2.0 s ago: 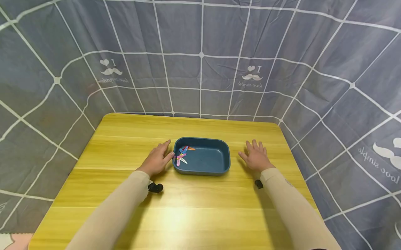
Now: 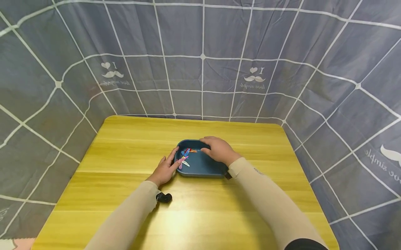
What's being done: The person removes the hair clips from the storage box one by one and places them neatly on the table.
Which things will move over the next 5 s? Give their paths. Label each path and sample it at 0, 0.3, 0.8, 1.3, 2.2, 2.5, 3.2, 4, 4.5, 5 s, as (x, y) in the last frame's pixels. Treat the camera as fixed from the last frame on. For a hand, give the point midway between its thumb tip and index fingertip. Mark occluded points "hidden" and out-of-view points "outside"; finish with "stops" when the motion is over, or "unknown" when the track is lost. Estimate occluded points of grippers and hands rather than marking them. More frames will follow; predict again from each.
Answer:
light blue hair clip: (184, 152) (184, 152) (184, 152) hidden hidden hidden hidden (190, 147) (198, 138) (219, 130)
right hand: (198, 146) (190, 151) (185, 152) (183, 159) (181, 162) (180, 160) (183, 159) (187, 149) (195, 138) (216, 130)

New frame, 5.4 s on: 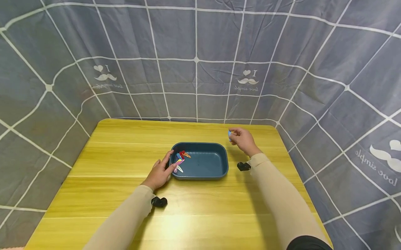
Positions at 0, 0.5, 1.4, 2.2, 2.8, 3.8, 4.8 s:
light blue hair clip: (229, 135) (235, 146) (233, 150) (233, 150) (233, 150) hidden (232, 152)
right hand: (227, 133) (232, 144) (231, 149) (231, 149) (230, 149) (215, 135) (182, 151)

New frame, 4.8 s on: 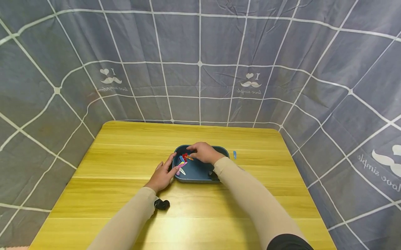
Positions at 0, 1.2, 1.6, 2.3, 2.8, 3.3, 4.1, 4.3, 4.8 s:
right hand: (186, 153) (182, 160) (182, 162) (180, 163) (180, 163) (180, 163) (183, 162) (183, 161) (186, 157)

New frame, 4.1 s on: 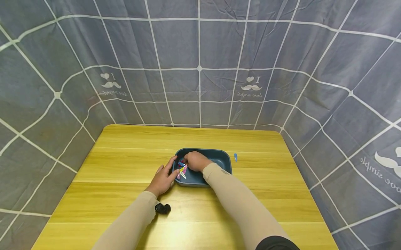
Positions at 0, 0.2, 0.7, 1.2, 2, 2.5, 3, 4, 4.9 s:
orange hair clip: hidden hidden hidden (196, 160) (211, 148) (224, 147) (234, 147) (243, 153) (240, 154)
right hand: (183, 165) (183, 164) (186, 160) (190, 155) (207, 144) (219, 144) (230, 144) (240, 152) (238, 154)

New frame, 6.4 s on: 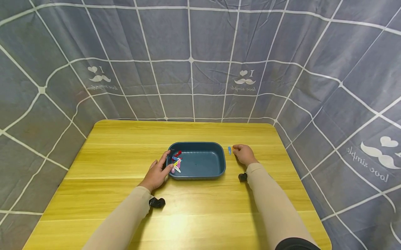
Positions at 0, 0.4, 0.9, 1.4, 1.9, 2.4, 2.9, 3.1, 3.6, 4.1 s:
right hand: (231, 149) (231, 149) (232, 148) (236, 144) (218, 134) (193, 144) (179, 151) (177, 153) (173, 158) (172, 163)

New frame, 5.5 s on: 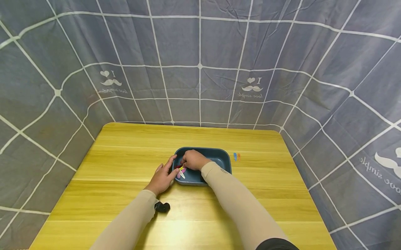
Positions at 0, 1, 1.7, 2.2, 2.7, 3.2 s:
red hair clip: hidden (187, 160) (197, 150) (214, 140) (238, 140) (245, 151)
right hand: (180, 166) (185, 162) (193, 151) (211, 141) (234, 141) (243, 151)

